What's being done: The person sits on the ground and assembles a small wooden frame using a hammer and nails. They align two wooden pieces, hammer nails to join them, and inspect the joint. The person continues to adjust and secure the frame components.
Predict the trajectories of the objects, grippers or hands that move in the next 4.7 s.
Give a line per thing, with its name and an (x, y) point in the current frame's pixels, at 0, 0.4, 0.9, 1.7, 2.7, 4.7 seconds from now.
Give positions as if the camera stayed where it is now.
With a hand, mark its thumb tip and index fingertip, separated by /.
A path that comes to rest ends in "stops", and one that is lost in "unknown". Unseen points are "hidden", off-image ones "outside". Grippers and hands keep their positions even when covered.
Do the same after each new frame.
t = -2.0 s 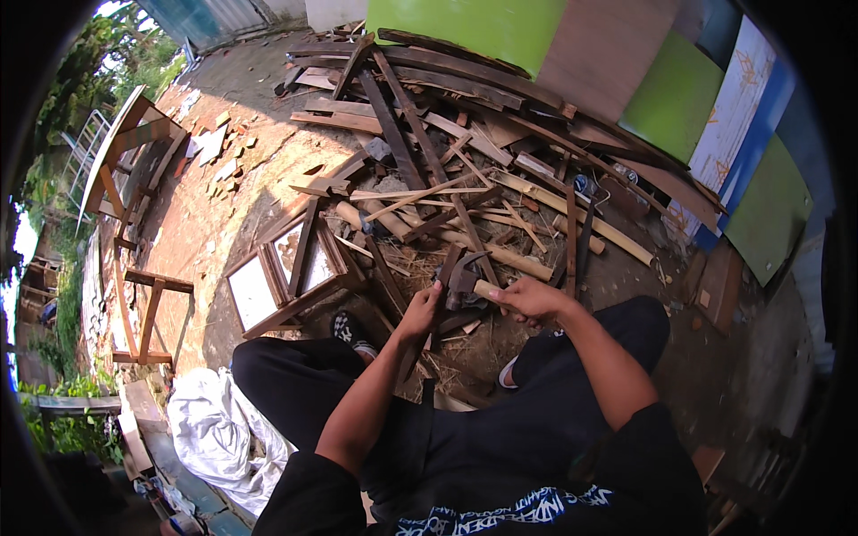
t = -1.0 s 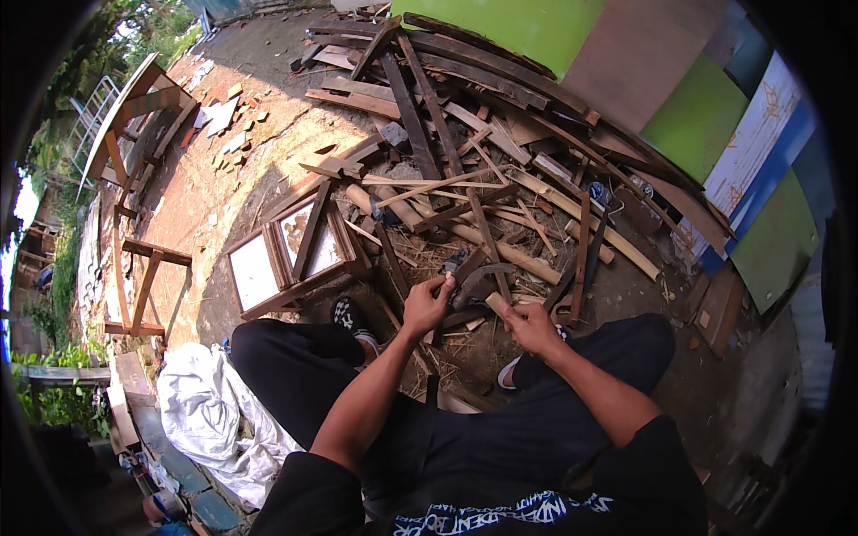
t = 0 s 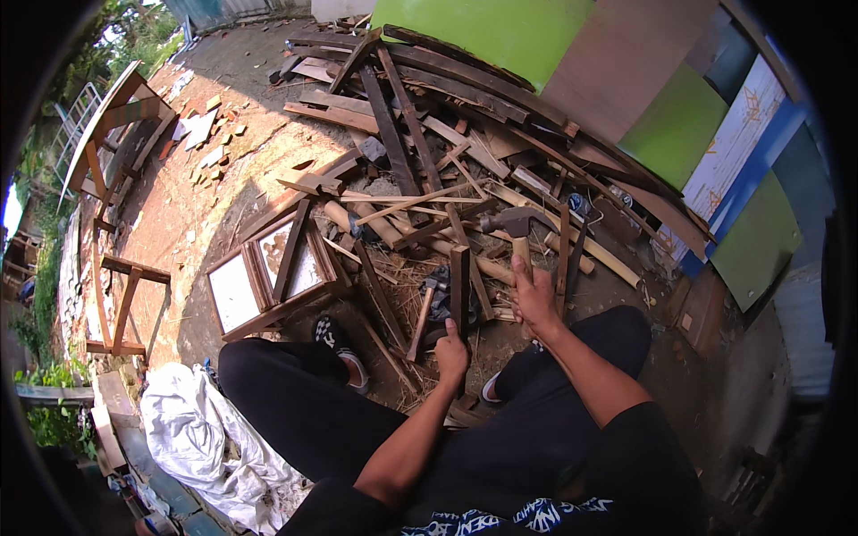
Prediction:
claw hammer with light wooden handle: (520, 247) (507, 274) (462, 304) (465, 297) (538, 279) (643, 340)
long dark wooden batten: (459, 297) (413, 266) (397, 237) (401, 241) (416, 274) (507, 281)
left hand: (448, 316)/(460, 345) (404, 277)/(428, 310) (423, 267)/(418, 271) (431, 259)/(431, 264) (438, 289)/(438, 291) (526, 296)/(523, 305)
right hand: (516, 257)/(519, 287) (506, 276)/(505, 302) (459, 307)/(476, 312) (469, 308)/(488, 308) (531, 290)/(532, 300) (527, 314)/(530, 310)

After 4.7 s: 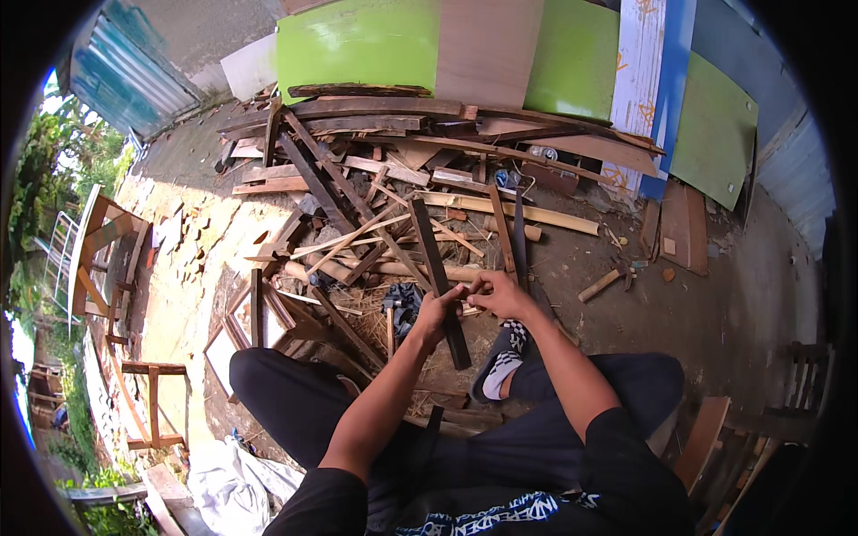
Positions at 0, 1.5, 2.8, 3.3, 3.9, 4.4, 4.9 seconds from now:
long dark wooden batten: (438, 275) (298, 257) (138, 308) (157, 305) (196, 258) (222, 258) (224, 265)
short dark wooden batten: (256, 308) (256, 297) (184, 300) (171, 307) (197, 316) (218, 310) (227, 315)
left hand: (460, 283)/(463, 292) (275, 303)/(272, 296) (176, 330)/(168, 319) (161, 334)/(157, 322) (183, 329)/(179, 318) (206, 323)/(200, 312) (211, 320)/(211, 313)
right hand: (468, 299)/(472, 294) (272, 232)/(275, 240) (84, 262)/(112, 289) (120, 271)/(138, 299) (177, 271)/(198, 272) (200, 275)/(225, 275) (203, 284)/(227, 278)

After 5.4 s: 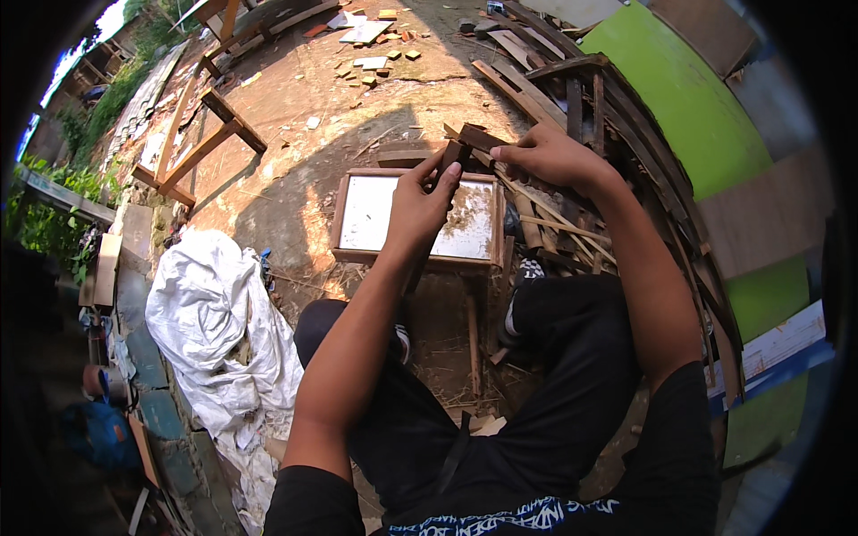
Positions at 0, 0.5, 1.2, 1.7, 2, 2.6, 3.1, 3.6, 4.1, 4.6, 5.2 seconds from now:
long dark wooden batten: (536, 165) (541, 174) (528, 226) (477, 224) (477, 221) (494, 203) (400, 205) (327, 226) (308, 266) (283, 230) (372, 180)
short dark wooden batten: (432, 208) (448, 224) (454, 225) (433, 226) (434, 223) (447, 205) (360, 214) (292, 249) (236, 293) (248, 252) (336, 194)
U-shaped wooden frame: (534, 382) (534, 382) (534, 382) (535, 359) (532, 362) (588, 338) (649, 346) (538, 208) (416, 233) stops
left hand: (460, 167)/(453, 158) (481, 140)/(475, 155) (448, 124)/(452, 144) (430, 145)/(425, 158) (429, 148)/(424, 154) (458, 117)/(446, 121) (302, 130)/(311, 136) (203, 229)/(219, 221) (160, 288)/(171, 277) (176, 235)/(189, 225) (270, 149)/(283, 149)
right hand: (490, 153)/(519, 177) (499, 161)/(520, 179) (575, 168)/(573, 162) (579, 349)/(580, 354) (570, 337)/(583, 338) (615, 305)/(625, 298) (703, 301)/(711, 299) (631, 138)/(635, 139) (450, 173)/(466, 174) (462, 148)/(481, 157) (398, 208)/(409, 175)

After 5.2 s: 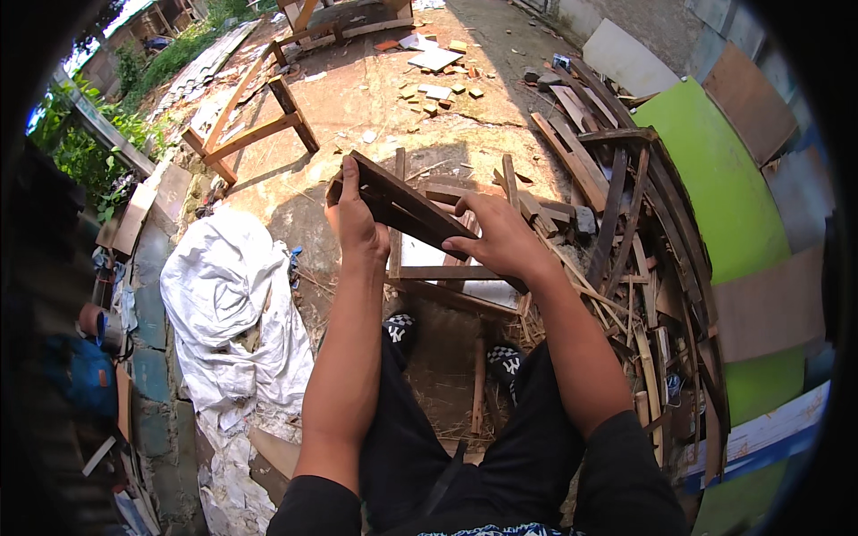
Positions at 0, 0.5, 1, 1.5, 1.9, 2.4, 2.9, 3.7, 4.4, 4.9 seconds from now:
long dark wooden batten: (432, 214) (478, 209) (508, 243) (515, 241) (522, 229) (533, 205) (529, 208) (526, 208) (564, 174) (544, 172)
short dark wooden batten: (395, 218) (401, 238) (395, 252) (400, 253) (405, 259) (423, 245) (425, 256) (424, 265) (423, 280) (413, 279)
left hand: (344, 160)/(355, 163) (359, 166)/(378, 170) (394, 184)/(412, 195) (424, 196)/(431, 190) (428, 194)/(433, 187) (447, 213)/(441, 189) (450, 211)/(453, 193) (441, 193)/(451, 197) (426, 189)/(438, 190) (418, 184)/(434, 190)
right hand: (449, 246)/(464, 217) (498, 241)/(503, 232) (529, 266)/(554, 273) (533, 265)/(547, 257) (536, 254)/(542, 251) (545, 231)/(557, 216) (552, 232)/(563, 210) (552, 234)/(559, 211) (570, 197)/(581, 176) (561, 196)/(582, 175)

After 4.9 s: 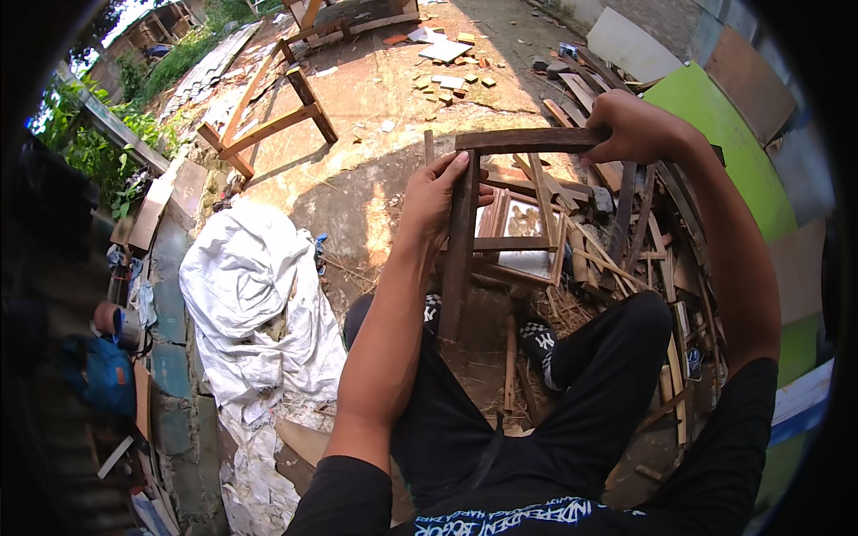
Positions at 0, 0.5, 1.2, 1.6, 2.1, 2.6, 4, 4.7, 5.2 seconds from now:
long dark wooden batten: (576, 141) (578, 151) (577, 154) (580, 175) (612, 193) (631, 204) (618, 216) stops
short dark wooden batten: (460, 244) (473, 238) (479, 238) (483, 187) (541, 191) (571, 216) (537, 223) stops
left hand: (464, 152)/(475, 160) (476, 154)/(484, 159) (469, 149)/(478, 154) (516, 178)/(500, 147) (566, 197)/(560, 168) (584, 228)/(583, 200) (561, 228)/(558, 206) stops
right hand: (594, 161)/(609, 143) (603, 171)/(603, 156) (596, 172)/(591, 152) (605, 196)/(594, 157) (620, 225)/(639, 205) (639, 228)/(657, 208) (631, 232)/(648, 212) stops

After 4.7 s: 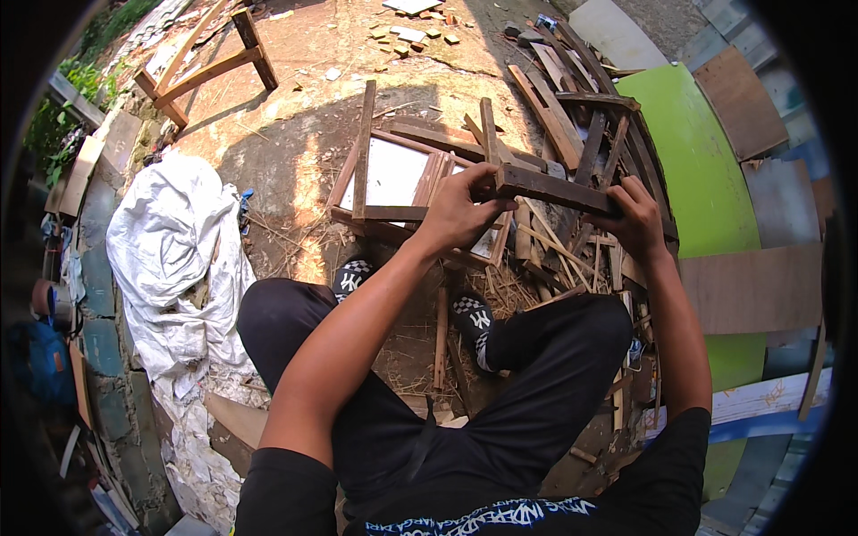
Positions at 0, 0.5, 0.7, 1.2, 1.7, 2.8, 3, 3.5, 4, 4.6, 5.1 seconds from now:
long dark wooden batten: (576, 197) (577, 198) (577, 199) (579, 198) (580, 199) (580, 204) (581, 205) (583, 199) (595, 200) stops
right hand: (590, 219)/(613, 200) (591, 220)/(613, 200) (592, 220)/(614, 201) (593, 218)/(614, 200) (595, 219)/(615, 201) (593, 224)/(615, 200) (600, 214)/(618, 186) (617, 178)/(608, 165) (527, 180)/(520, 174) (523, 179)/(524, 169) (519, 180)/(521, 170)

